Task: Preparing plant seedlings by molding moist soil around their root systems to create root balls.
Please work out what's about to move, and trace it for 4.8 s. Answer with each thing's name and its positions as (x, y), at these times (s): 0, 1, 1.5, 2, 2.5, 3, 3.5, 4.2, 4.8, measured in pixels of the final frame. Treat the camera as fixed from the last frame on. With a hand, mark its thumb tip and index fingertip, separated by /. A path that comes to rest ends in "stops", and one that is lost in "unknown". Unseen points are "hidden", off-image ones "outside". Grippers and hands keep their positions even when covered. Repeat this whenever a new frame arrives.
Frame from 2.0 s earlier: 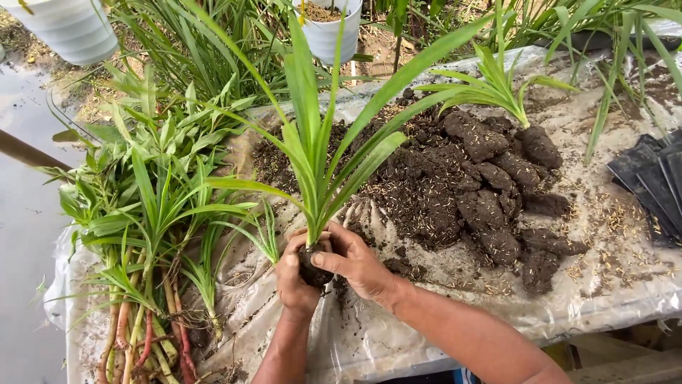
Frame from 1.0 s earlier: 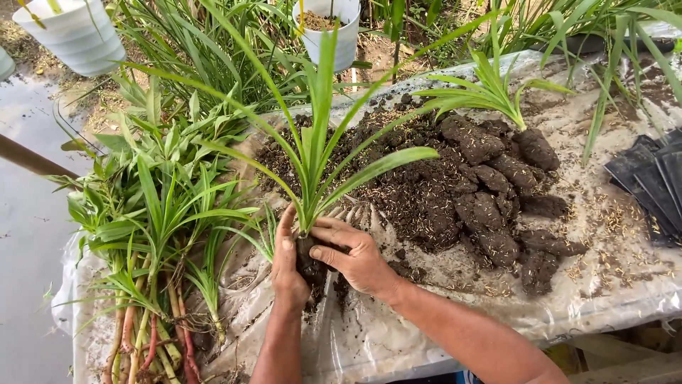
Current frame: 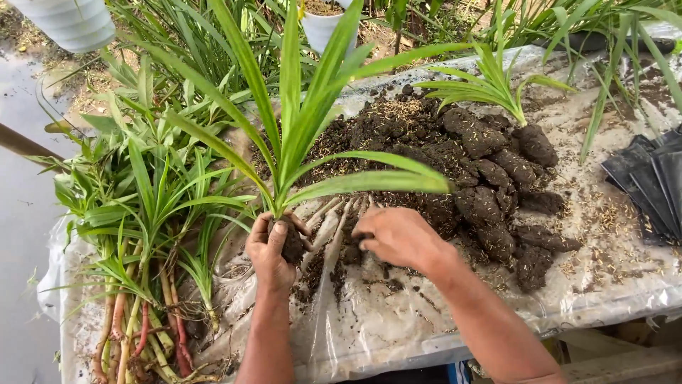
long-leaved green seedling with soil root ball: (281, 187) (284, 184) (321, 195) (326, 199) (318, 195) (314, 207) (299, 195) (309, 196) (299, 192)
left hand: (280, 223)/(285, 216) (270, 221)/(295, 218) (328, 244)/(321, 223) (316, 241)/(326, 230) (325, 237)/(323, 231) (315, 245)/(325, 236) (310, 242)/(327, 227) (303, 233)/(322, 205) (300, 235)/(325, 215)
right hand: (364, 248)/(356, 239) (330, 248)/(322, 231) (320, 239)/(319, 222) (322, 247)/(324, 222) (322, 239)/(319, 228) (325, 245)/(316, 233) (315, 241)/(312, 234) (325, 242)/(320, 232) (317, 240)/(309, 222)

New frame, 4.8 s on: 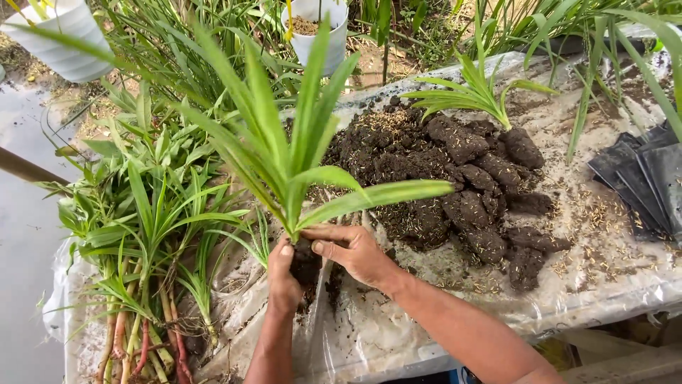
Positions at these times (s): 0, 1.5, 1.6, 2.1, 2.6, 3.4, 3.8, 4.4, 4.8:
long-leaved green seedling with soil root ball: (291, 205) (301, 200) (302, 202) (300, 196) (288, 200) (272, 199) (294, 189) (279, 205) (282, 209)
left hand: (293, 247)/(318, 226) (297, 240)/(296, 209) (295, 239)/(290, 205) (301, 245)/(307, 218) (294, 244)/(296, 207) (298, 240)/(291, 203) (296, 233)/(294, 211) (302, 248)/(313, 221) (310, 253)/(319, 234)
right hand: (310, 251)/(303, 234) (302, 254)/(309, 221) (306, 256)/(309, 228) (313, 244)/(311, 232) (307, 250)/(306, 217) (306, 257)/(306, 216) (324, 248)/(313, 215) (320, 247)/(299, 235) (314, 247)/(305, 257)

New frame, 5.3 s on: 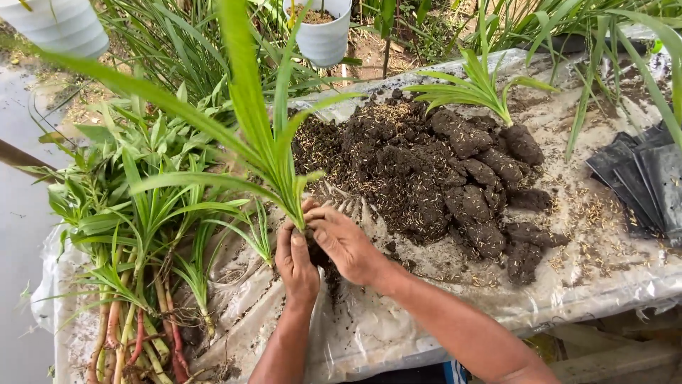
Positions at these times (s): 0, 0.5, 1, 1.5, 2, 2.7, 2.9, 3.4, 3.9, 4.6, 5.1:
long-leaved green seedling with soil root ball: (288, 192) (268, 195) (283, 199) (288, 203) (290, 206) (284, 203) (294, 208) (266, 197) (266, 198) (300, 201) (304, 207)
left hand: (299, 230)/(311, 210) (262, 234)/(285, 223) (278, 243)/(295, 225) (297, 245)/(285, 208) (291, 252)/(273, 212) (296, 250)/(266, 210) (299, 250)/(275, 208) (268, 237)/(250, 202) (268, 234)/(286, 229) (283, 235)/(291, 211) (294, 237)/(316, 223)
right hand: (316, 231)/(297, 226) (393, 251)/(388, 250) (316, 249)/(308, 233) (300, 251)/(304, 226) (303, 254)/(300, 238) (303, 256)/(298, 238) (305, 260)/(300, 240) (366, 231)/(362, 224) (376, 256)/(369, 245) (321, 240)/(315, 220) (326, 246)/(316, 235)

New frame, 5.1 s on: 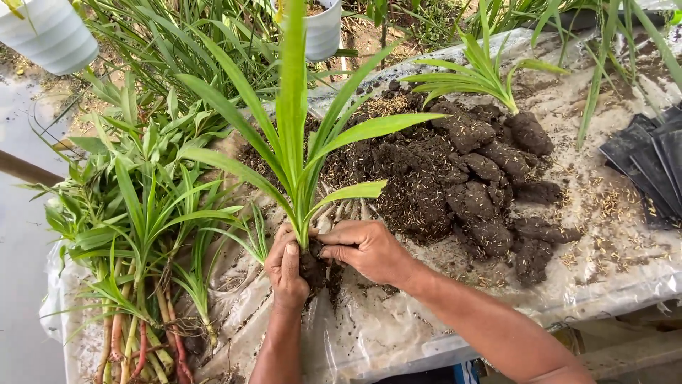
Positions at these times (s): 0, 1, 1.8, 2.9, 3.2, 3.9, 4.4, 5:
long-leaved green seedling with soil root ball: (299, 211) (281, 208) (284, 207) (282, 210) (305, 205) (316, 211) stops
left hand: (290, 243)/(313, 227) (300, 247)/(308, 240) (286, 253)/(298, 228) (290, 256)/(300, 234) (305, 251)/(308, 221) (320, 252)/(335, 234) (314, 253)/(333, 232) (317, 249)/(333, 232)
right hand: (324, 250)/(313, 240) (328, 239)/(321, 224) (318, 248)/(311, 225) (311, 273)/(308, 226) (316, 266)/(301, 236) (333, 244)/(309, 234) (335, 242)/(307, 237) (338, 235)/(314, 222)

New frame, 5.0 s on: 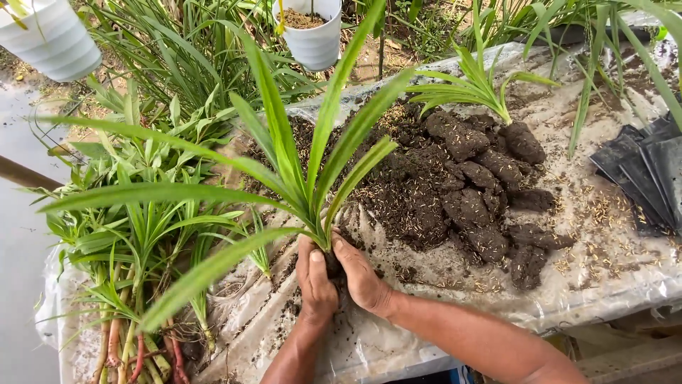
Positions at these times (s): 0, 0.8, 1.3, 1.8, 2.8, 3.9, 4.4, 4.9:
long-leaved green seedling with soil root ball: (312, 217) (299, 194) (277, 198) (269, 201) (265, 204) (305, 202) (289, 201) (287, 211)
left hand: (316, 253)/(332, 236) (287, 249)/(295, 218) (277, 237)/(299, 217) (266, 230)/(291, 228) (266, 235)/(288, 225) (310, 241)/(311, 223) (297, 238)/(302, 224) (282, 243)/(302, 228)
right hand: (337, 240)/(313, 227) (314, 272)/(310, 226) (312, 273)/(305, 232) (363, 218)/(357, 201) (347, 249)/(337, 235) (327, 259)/(324, 243) (335, 264)/(337, 248) (305, 275)/(309, 227)

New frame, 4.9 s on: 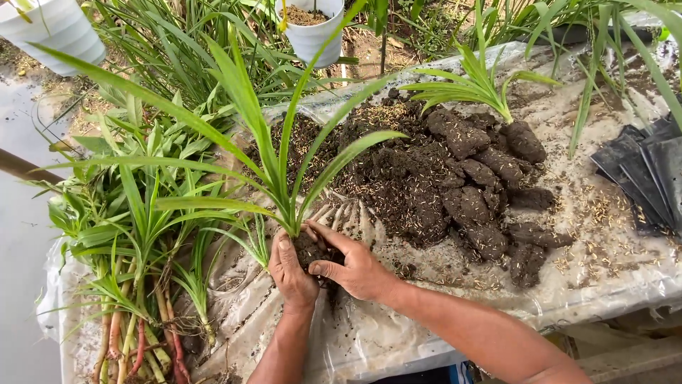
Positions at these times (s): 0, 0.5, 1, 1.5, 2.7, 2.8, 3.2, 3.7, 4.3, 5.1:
long-leaved green seedling with soil root ball: (288, 207) (293, 212) (298, 213) (298, 215) (297, 212) (297, 214) (300, 218) (270, 211) (286, 210) (297, 211)
left hand: (282, 239)/(302, 224) (284, 239)/(309, 230) (285, 243)/(306, 230) (290, 250)/(310, 245) (287, 239)/(318, 234) (288, 239)/(320, 238) (289, 243)/(319, 237) (262, 245)/(285, 215) (287, 234)/(313, 241) (285, 239)/(321, 242)
right hand: (304, 270)/(309, 224) (319, 253)/(310, 226) (317, 247)/(308, 231) (313, 264)/(309, 229) (316, 279)/(308, 228) (311, 285)/(305, 231) (321, 265)/(316, 235) (313, 261)/(303, 227) (312, 269)/(310, 232) (309, 249)/(308, 231)

